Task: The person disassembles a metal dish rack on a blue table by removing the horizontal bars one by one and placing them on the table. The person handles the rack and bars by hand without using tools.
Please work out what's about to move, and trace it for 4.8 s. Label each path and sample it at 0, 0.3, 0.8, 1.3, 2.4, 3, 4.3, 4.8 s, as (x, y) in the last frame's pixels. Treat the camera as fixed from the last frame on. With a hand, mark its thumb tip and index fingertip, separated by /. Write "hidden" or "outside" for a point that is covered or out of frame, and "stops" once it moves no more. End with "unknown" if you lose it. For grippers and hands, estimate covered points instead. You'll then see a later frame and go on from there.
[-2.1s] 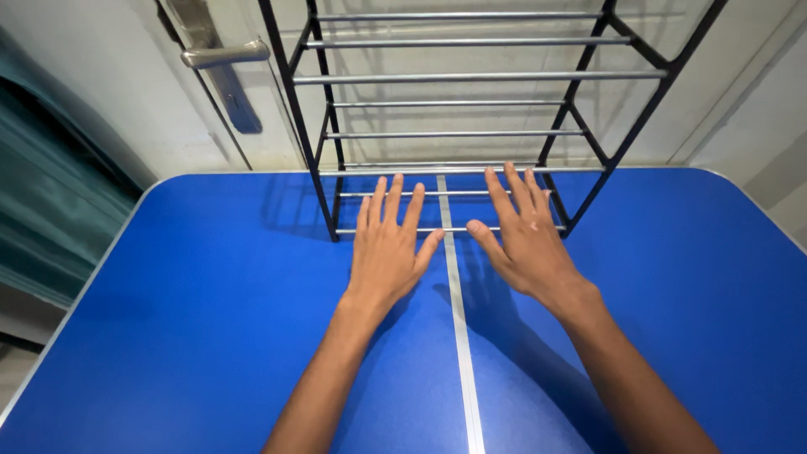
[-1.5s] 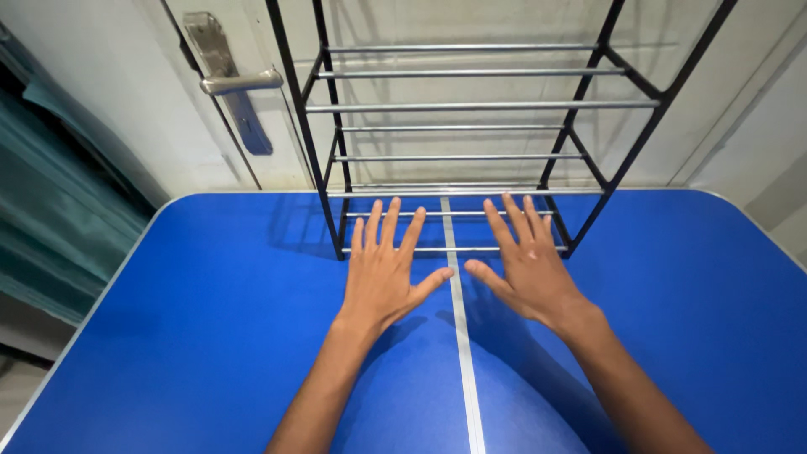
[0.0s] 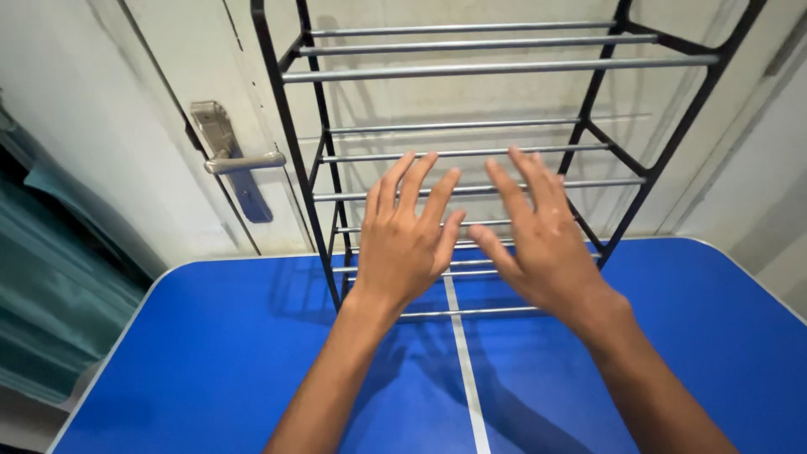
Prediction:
black-framed metal rack: (469, 158) (469, 158) (470, 126) (452, 111) (436, 235) (428, 283) (421, 297) (427, 286)
silver metal bar: hidden hidden hidden hidden (407, 154) (398, 186) hidden (399, 185)
silver metal bar: (469, 224) (469, 224) (442, 186) hidden (410, 158) (410, 203) (398, 224) (404, 216)
left hand: (458, 215)/(454, 171) (453, 135)/(459, 90) (447, 86)/(443, 36) (420, 101)/(416, 75) (400, 350)/(407, 325) (402, 342)/(414, 319) (391, 368)/(401, 340) (384, 370)/(404, 330)
right hand: (471, 231)/(489, 160) (506, 142)/(537, 65) (514, 83)/(514, 35) (490, 99)/(478, 77) (482, 350)/(459, 324) (455, 411)/(440, 396) (464, 366)/(437, 351) (471, 357)/(446, 337)

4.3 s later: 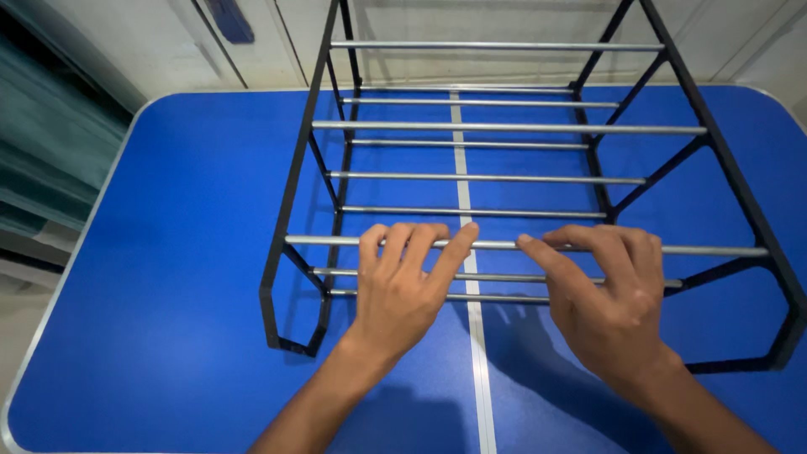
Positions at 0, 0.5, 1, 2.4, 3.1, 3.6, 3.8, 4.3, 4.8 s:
black-framed metal rack: (492, 164) (503, 147) (506, 141) (507, 146) (536, 177) (547, 183) stops
silver metal bar: hidden outside outside outside (546, 19) (565, 38) (561, 39) (566, 40) (567, 44)
silver metal bar: (496, 45) (512, 25) (517, 9) outside (497, 67) (515, 75) stops
left hand: (454, 255)/(473, 224) (445, 257)/(478, 210) (450, 244)/(486, 203) (331, 103)/(312, 32) (363, 228)/(341, 131) (389, 84)/(362, 34) (375, 85)/(352, 40) (380, 84)/(359, 35) (376, 89)/(360, 34)
right hand: (551, 259)/(523, 242) (561, 249)/(536, 223) (558, 237)/(543, 219) (459, 113)/(438, 68) (427, 74)/(405, 24) (392, 47)/(389, 32) (378, 51)/(381, 33) stops

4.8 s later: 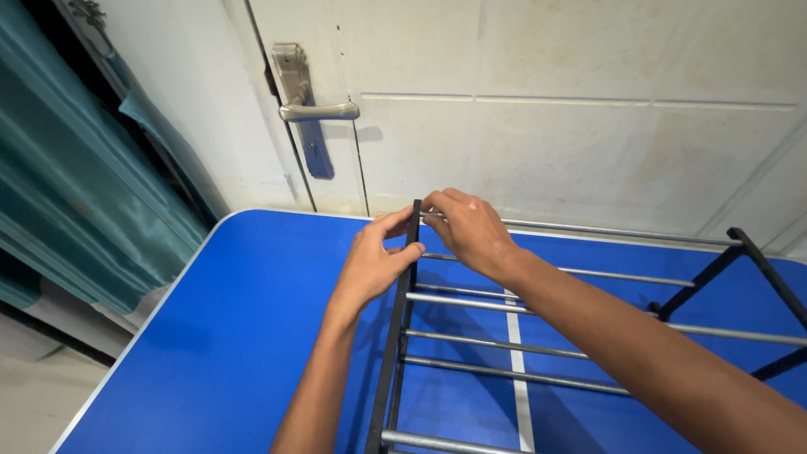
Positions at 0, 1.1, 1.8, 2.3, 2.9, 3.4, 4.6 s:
black-framed metal rack: (567, 361) (567, 361) (567, 361) (567, 361) (567, 361) (558, 344) (537, 352)
silver metal bar: (577, 230) (575, 226) (574, 224) (573, 222) (570, 218) (576, 214) (531, 211)
silver metal bar: (530, 310) (530, 310) (530, 310) (530, 310) (530, 310) (582, 304) (565, 308)
left hand: (421, 247)/(412, 206) (418, 244)/(407, 206) (415, 238)/(407, 205) (416, 235)/(407, 203) (415, 230)/(406, 197) (471, 239)/(464, 184) (673, 255)/(684, 229)
right hand: (426, 220)/(426, 209) (428, 215)/(421, 204) (430, 210)/(423, 203) (431, 208)/(422, 199) (426, 216)/(419, 187) (485, 235)/(476, 179) (731, 278)/(738, 246)

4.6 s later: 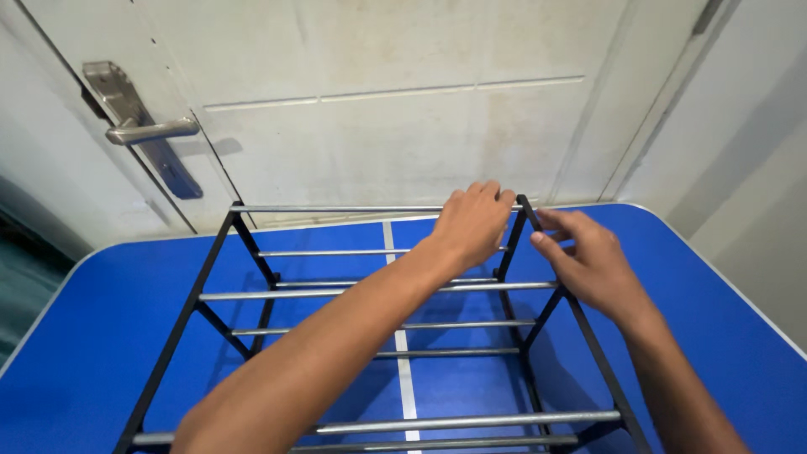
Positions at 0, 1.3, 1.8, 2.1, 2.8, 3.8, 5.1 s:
silver metal bar: (378, 208) (366, 221) (361, 211) (369, 213) (466, 173) (564, 268) (554, 310)
left hand: (500, 226)/(504, 202) (488, 215)/(490, 207) (488, 210)/(484, 207) (491, 212)/(494, 200) (486, 196)/(512, 180) (550, 254)/(536, 234) (552, 247)/(536, 238)
right hand: (535, 238)/(539, 209) (533, 247)/(524, 206) (535, 246)/(526, 207) (532, 240)/(533, 202) (593, 218)/(594, 198) (582, 311)/(590, 303) (559, 332)/(565, 322)

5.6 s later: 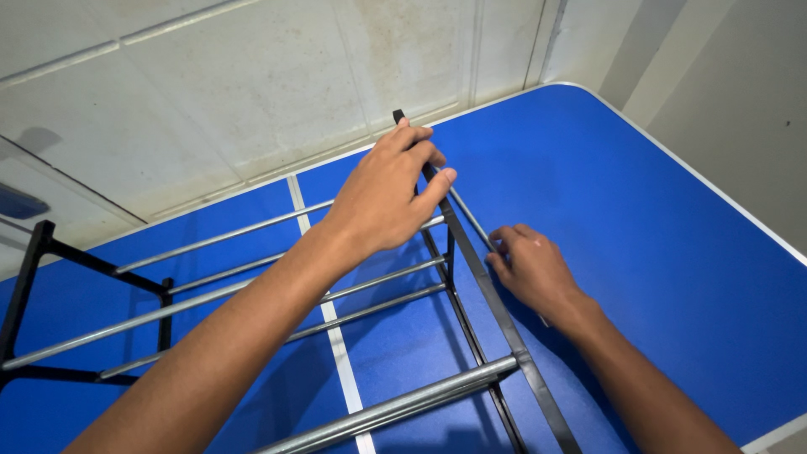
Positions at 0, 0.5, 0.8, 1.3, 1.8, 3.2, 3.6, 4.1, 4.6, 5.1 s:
silver metal bar: (482, 233) (479, 235) (478, 235) (478, 238) (400, 180) (400, 180) (400, 180) (400, 180) hidden hidden
silver metal bar: (224, 291) (224, 291) (224, 291) (224, 291) (233, 275) (192, 281) (196, 274) (169, 294) (106, 332) (63, 387)
left hand: (451, 176)/(435, 164) (451, 175)/(436, 163) (452, 176)/(438, 163) (454, 172)/(437, 157) (436, 201)/(419, 197) (384, 203)/(379, 195) (377, 208)/(368, 195) (347, 214)/(319, 171) outside outside
right hand: (489, 256)/(493, 241) (487, 258)/(490, 243) (487, 258)/(488, 245) (484, 259)/(488, 245) (468, 241)/(461, 203) (397, 249)/(392, 193) (389, 246)/(389, 195) (390, 225)/(382, 176) (156, 392)/(74, 368) (44, 418)/outside

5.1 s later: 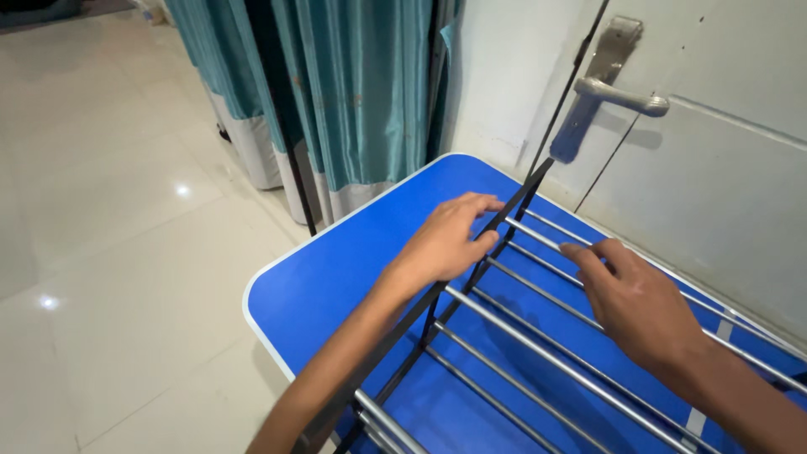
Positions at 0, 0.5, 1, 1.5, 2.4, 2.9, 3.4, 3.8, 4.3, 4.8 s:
silver metal bar: (649, 296) (660, 307) (652, 306) (652, 307) (655, 307) (664, 307) (684, 308) (776, 320) outside outside
left hand: (498, 236)/(499, 209) (510, 238)/(508, 221) (512, 230)/(515, 207) (511, 230)/(517, 209) (510, 230)/(516, 212) (509, 230)/(512, 211) (511, 223)/(515, 201) (577, 221)/(579, 205) (774, 210)/(787, 191) outside
right hand: (583, 285)/(563, 245) (572, 276)/(565, 246) (581, 290)/(559, 240) (569, 273)/(572, 253) (559, 269)/(580, 264) (574, 300)/(566, 249) (569, 269)/(572, 254) (610, 243)/(602, 208) outside outside

